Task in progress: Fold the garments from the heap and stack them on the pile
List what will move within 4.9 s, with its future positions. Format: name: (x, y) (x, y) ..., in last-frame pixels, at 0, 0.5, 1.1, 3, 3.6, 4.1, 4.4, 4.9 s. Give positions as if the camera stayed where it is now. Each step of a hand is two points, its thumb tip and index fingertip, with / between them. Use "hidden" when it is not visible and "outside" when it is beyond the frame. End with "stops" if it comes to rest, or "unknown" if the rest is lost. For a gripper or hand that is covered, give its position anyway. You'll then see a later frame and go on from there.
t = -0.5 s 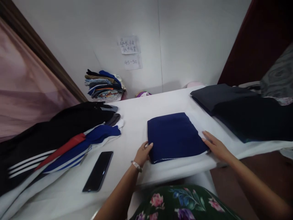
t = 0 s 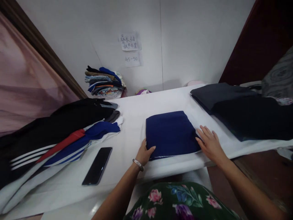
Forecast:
navy garment with white hem: (173, 134) (173, 134) (173, 134) (172, 135) (176, 134) (171, 127) stops
left hand: (155, 146)/(150, 137) (155, 148)/(146, 142) (164, 135)/(159, 126) (151, 128)/(148, 125) (157, 128)/(152, 123) (154, 123)/(147, 119) (151, 133)/(149, 129) (152, 146)/(153, 138)
right hand: (198, 138)/(195, 129) (179, 156)/(175, 143) (176, 135)/(176, 126) (196, 121)/(193, 114) (200, 126)/(201, 120) (193, 122)/(195, 118) (202, 125)/(202, 119) (193, 140)/(191, 129)

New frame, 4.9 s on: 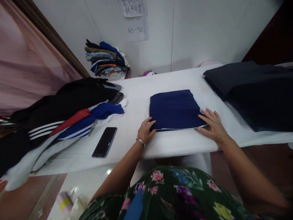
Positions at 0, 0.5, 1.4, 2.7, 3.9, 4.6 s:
left hand: (154, 129)/(155, 121) (153, 127)/(156, 121) (151, 130)/(154, 127) (150, 113)/(148, 116) (156, 94)/(153, 99) (158, 95)/(156, 94)
right hand: (198, 127)/(198, 115) (197, 126)/(194, 117) (203, 123)/(197, 113) (203, 116)/(199, 106) (183, 90)/(187, 94) (186, 89)/(187, 92)

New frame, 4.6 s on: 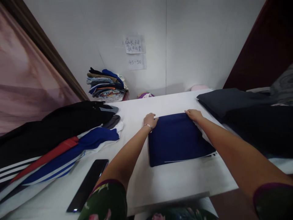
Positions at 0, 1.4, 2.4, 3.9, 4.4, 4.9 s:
navy garment with white hem: (179, 138) (179, 138) (179, 138) (177, 146) (176, 141) (180, 147)
left hand: (158, 119)/(155, 117) (156, 124)/(152, 121) (152, 160)/(155, 146) (155, 136)/(157, 140) (159, 140)/(159, 138) (156, 124)/(156, 131)
right hand: (185, 111)/(186, 114) (199, 130)/(196, 124) (219, 151)/(210, 142) (210, 137)/(209, 130) (214, 139)/(209, 126) (191, 128)/(190, 117)

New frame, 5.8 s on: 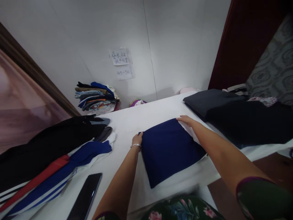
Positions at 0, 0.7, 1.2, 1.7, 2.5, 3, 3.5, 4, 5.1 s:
navy garment with white hem: (169, 150) (169, 150) (169, 150) (170, 149) (186, 140) (170, 140) (156, 148) (155, 149) (156, 150)
left hand: (142, 132)/(143, 137) (142, 132)/(143, 137) (144, 146)/(145, 150) (151, 150)/(154, 152) (163, 134)/(162, 131) (151, 135)/(148, 128) (139, 132)/(139, 126) (125, 147)/(118, 144) (130, 138)/(126, 138)
right hand: (175, 118)/(178, 116) (178, 120)/(178, 120) (194, 134)/(195, 127) unknown

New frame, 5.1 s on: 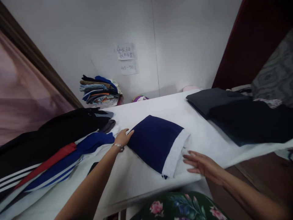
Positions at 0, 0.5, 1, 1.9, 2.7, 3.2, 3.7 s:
navy garment with white hem: (158, 144) (154, 142) (158, 144) (183, 151) (261, 107) (253, 114) (251, 114)
left hand: (133, 130)/(130, 130) (140, 124)/(137, 128) (142, 128)/(143, 134) unknown
right hand: (191, 151)/(188, 148) (174, 147)/(170, 149) (186, 144)/(182, 138) (210, 145)/(204, 141) outside/(290, 76) (265, 102)/(267, 101) (243, 104)/(238, 103)

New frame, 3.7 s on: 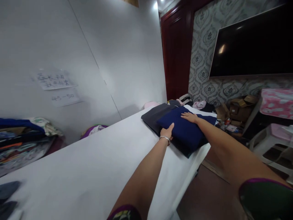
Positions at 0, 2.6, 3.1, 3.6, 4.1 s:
left hand: (174, 122)/(169, 128) outside (100, 160)/(104, 162) (110, 188)/(112, 177) outside
right hand: (182, 118)/(179, 117) outside (106, 191)/(105, 184) (123, 170)/(116, 172) (133, 180)/(134, 166)

